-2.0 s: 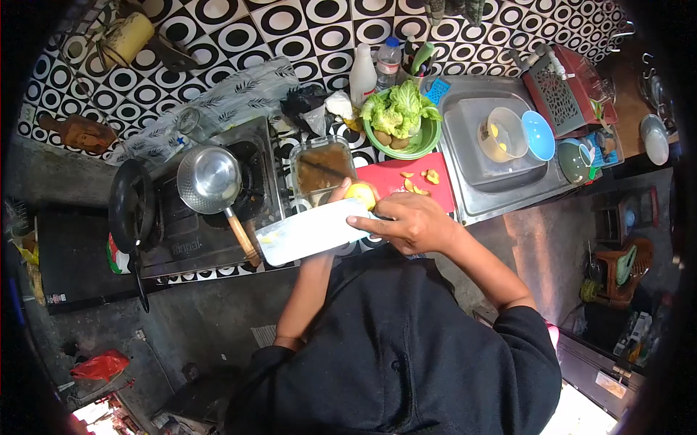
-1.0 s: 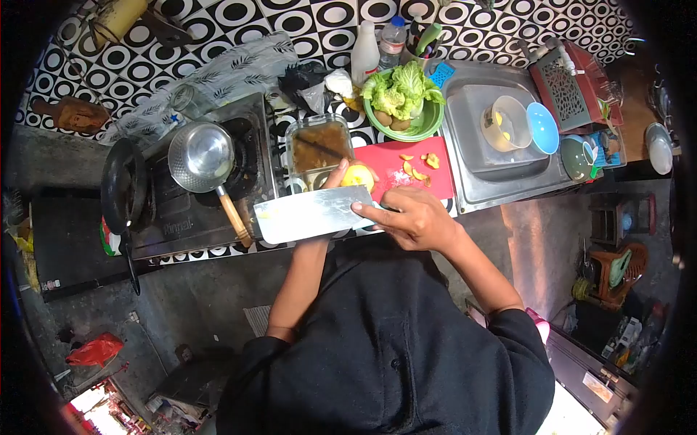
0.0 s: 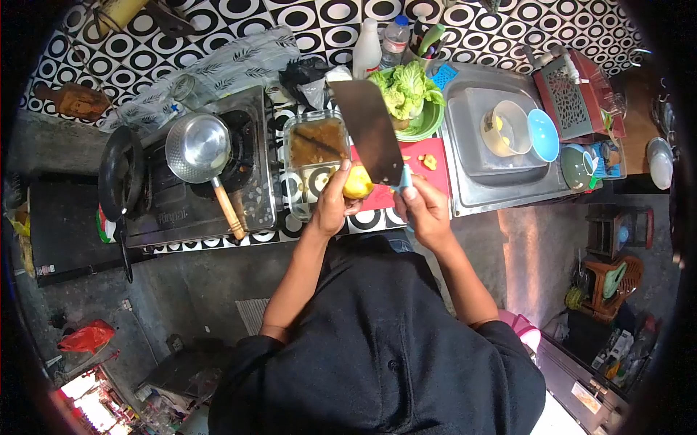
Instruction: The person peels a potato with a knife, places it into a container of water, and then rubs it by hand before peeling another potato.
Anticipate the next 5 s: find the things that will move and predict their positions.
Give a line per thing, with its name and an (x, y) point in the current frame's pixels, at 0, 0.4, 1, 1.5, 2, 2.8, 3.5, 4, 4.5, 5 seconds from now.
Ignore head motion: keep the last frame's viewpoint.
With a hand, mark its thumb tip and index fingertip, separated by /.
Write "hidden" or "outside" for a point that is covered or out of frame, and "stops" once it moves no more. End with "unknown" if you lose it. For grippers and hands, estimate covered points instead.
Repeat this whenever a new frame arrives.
cleaver with blue handle: (369, 133) (400, 118) (407, 122) (433, 122) (471, 127) (500, 121) (508, 124) (493, 126) (430, 120) (410, 101)
yellow peeled potato: (357, 182) (373, 184) (403, 180) (429, 179) (461, 179) (473, 175) (474, 172) (462, 178) (412, 181) (365, 156)
left hand: (341, 161)/(367, 176) (358, 164)/(381, 182) (390, 159)/(405, 169) (418, 158)/(432, 174) (447, 156)/(464, 166) (461, 155)/(472, 165) (465, 164)/(467, 152) (454, 168)/(456, 167) (407, 167)/(417, 168) (350, 136)/(376, 155)
right hand: (407, 187)/(390, 188) (426, 169)/(406, 168) (439, 171)/(435, 173) (460, 171)/(455, 168) (487, 174)/(480, 171) (504, 175)/(500, 169) (507, 177)/(503, 173) (497, 179)/(493, 177) (446, 172)/(438, 173) (413, 157)/(407, 159)

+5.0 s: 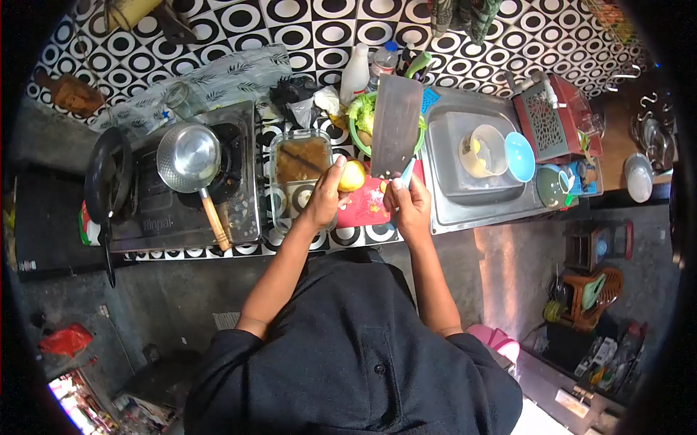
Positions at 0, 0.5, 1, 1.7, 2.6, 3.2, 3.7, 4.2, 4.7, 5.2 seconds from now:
cleaver with blue handle: (395, 127) (392, 128) (412, 126) (381, 140) (375, 135) (360, 147) (365, 149) (371, 154) (373, 170) (339, 169)
yellow peeled potato: (351, 176) (356, 168) (381, 163) (396, 147) (396, 145) (396, 144) (399, 146) (390, 139) (352, 122) (328, 138)
left hand: (338, 157)/(361, 175) (342, 155)/(369, 149) (368, 154)/(391, 150) (399, 164)/(396, 143) (379, 155)/(366, 122) (392, 162)/(388, 122) (395, 163)/(390, 124) (374, 191)/(373, 120) (338, 162)/(340, 105) (312, 185)/(319, 124)
right hand: (396, 179)/(390, 180) (389, 183)/(380, 182) (411, 182)/(402, 181) (420, 201)/(423, 169) (408, 197)/(413, 160) (406, 208)/(407, 171) (410, 207)/(412, 172) (413, 211)/(416, 175) (410, 225)/(409, 190) (377, 222)/(375, 189)

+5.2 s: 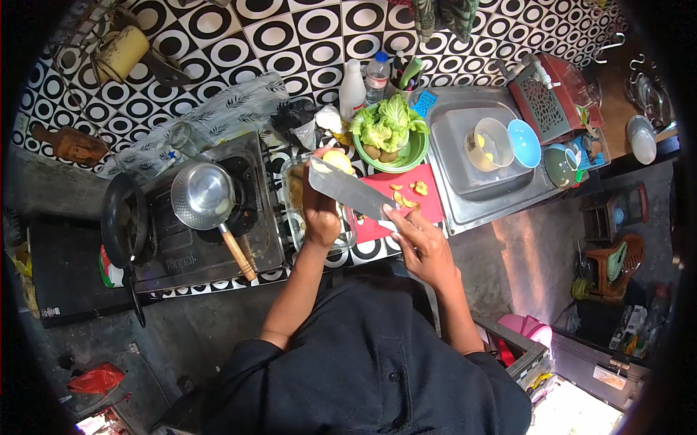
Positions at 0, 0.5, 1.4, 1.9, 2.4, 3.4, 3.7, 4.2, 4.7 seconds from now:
cleaver with blue handle: (352, 191) (338, 191) (464, 139) (445, 143) (412, 151) (386, 152) (392, 149) (406, 148) (394, 174)
yellow peeled potato: (337, 164) (379, 181) (428, 186) (426, 192) (398, 195) (371, 204) (378, 200) (391, 190) (401, 168)
left hand: (329, 213)/(325, 150) (377, 235)/(365, 164) (420, 184)/(425, 166) (411, 185)/(427, 176) (379, 186)/(399, 176) (354, 187)/(373, 188) (362, 187)/(377, 185) (374, 176)/(391, 177) (380, 156)/(399, 157)
right hand: (395, 236)/(389, 205) (394, 236)/(384, 203) (481, 190)/(466, 180) (463, 196)/(451, 193) (434, 204)/(427, 203) (408, 209)/(403, 210) (414, 205)/(409, 205) (427, 203)/(420, 199) (440, 223)/(438, 193)

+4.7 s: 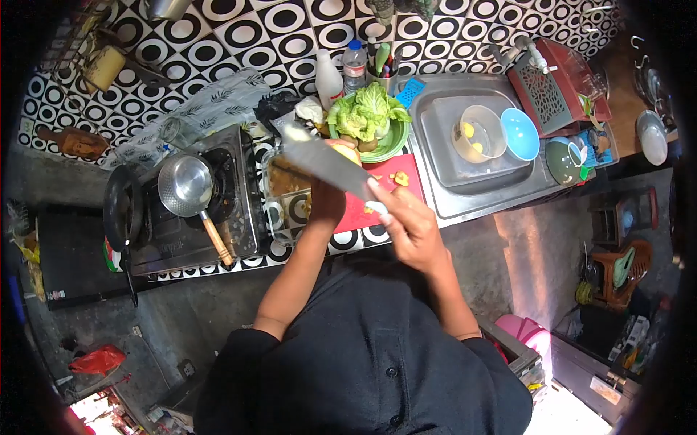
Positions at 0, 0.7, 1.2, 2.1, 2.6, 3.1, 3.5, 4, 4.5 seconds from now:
cleaver with blue handle: (327, 163) (293, 173) (299, 171) (315, 174) (309, 169) (307, 172) (308, 188) (301, 178) (329, 150)
yellow peeled potato: (346, 157) (330, 158) (330, 157) (322, 153) (324, 154) (340, 162) (341, 169) (327, 185) (316, 199)
left hand: (320, 145)/(348, 146) (309, 150)/(332, 142) (304, 151)/(330, 140) (325, 151)/(315, 135) (322, 154)/(321, 139) (340, 158)/(338, 144) (317, 159)/(344, 158) (310, 172)/(330, 175) (303, 178)/(324, 190)
right hand: (381, 216)/(375, 183) (348, 221)/(337, 186) (363, 219)/(346, 186) (368, 219)/(357, 186) (359, 213)/(349, 180) (363, 212)/(349, 180) (367, 218)/(348, 191) (359, 213)/(341, 184) (329, 208)/(335, 191)

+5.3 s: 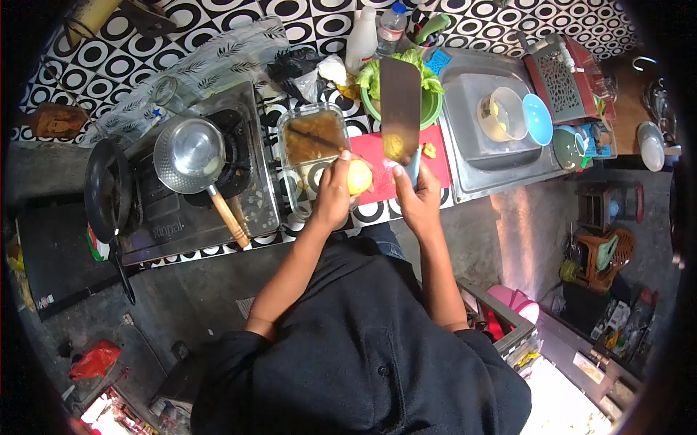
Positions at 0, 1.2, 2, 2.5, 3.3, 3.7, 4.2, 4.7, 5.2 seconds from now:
cleaver with blue handle: (400, 112) (435, 114) (445, 128) (442, 101) (409, 147) (399, 144) (373, 144) (329, 148) (288, 165)
yellow peeled potato: (357, 177) (410, 151) (417, 133) (424, 144) (419, 127) (408, 126) (359, 115) (349, 137) (333, 154)
left hand: (345, 151)/(370, 167) (403, 145)/(402, 132) (407, 121)/(409, 112) (415, 137)/(413, 125) (398, 116)/(415, 110) (412, 122)/(404, 111) (349, 113)/(356, 102) (354, 137)/(347, 121) (341, 157)/(335, 145)
right hand: (395, 168)/(393, 160) (459, 161)/(454, 156) (465, 170)/(457, 168) (461, 152)/(451, 148) (454, 183)/(455, 146) (445, 182)/(443, 145) (420, 185)/(414, 148) (381, 198)/(376, 157) (344, 209)/(334, 169)

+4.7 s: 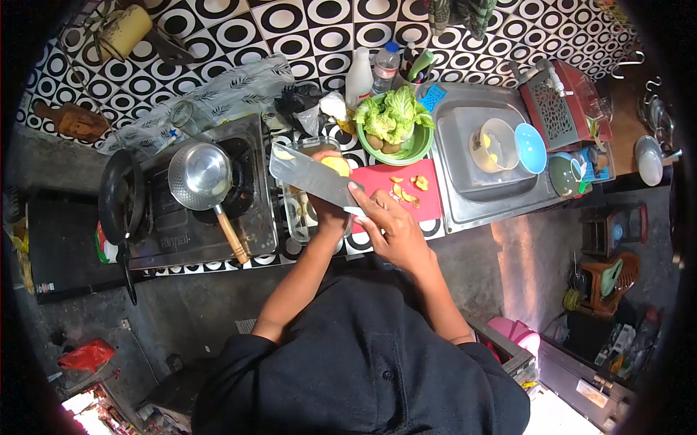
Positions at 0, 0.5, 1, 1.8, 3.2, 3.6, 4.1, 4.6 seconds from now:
cleaver with blue handle: (315, 177) (280, 190) (277, 194) (410, 154) (402, 141) (400, 144) (386, 147) (371, 142)
yellow peeled potato: (334, 169) (322, 184) (314, 188) (381, 194) (398, 192) (392, 192) (378, 196) (363, 195)
left hand: (337, 169)/(334, 155) (328, 187)/(325, 176) (296, 172)/(323, 182) (377, 169)/(398, 184) (389, 176)/(396, 186) (380, 177)/(393, 186) (366, 182)/(371, 186) (354, 184)/(352, 178)
right hand: (359, 222)/(354, 186) (326, 231)/(317, 195) (321, 235)/(312, 203) (424, 193)/(417, 200) (402, 187)/(402, 179) (413, 184)/(406, 178) (405, 187)/(399, 187) (384, 188)/(378, 183)

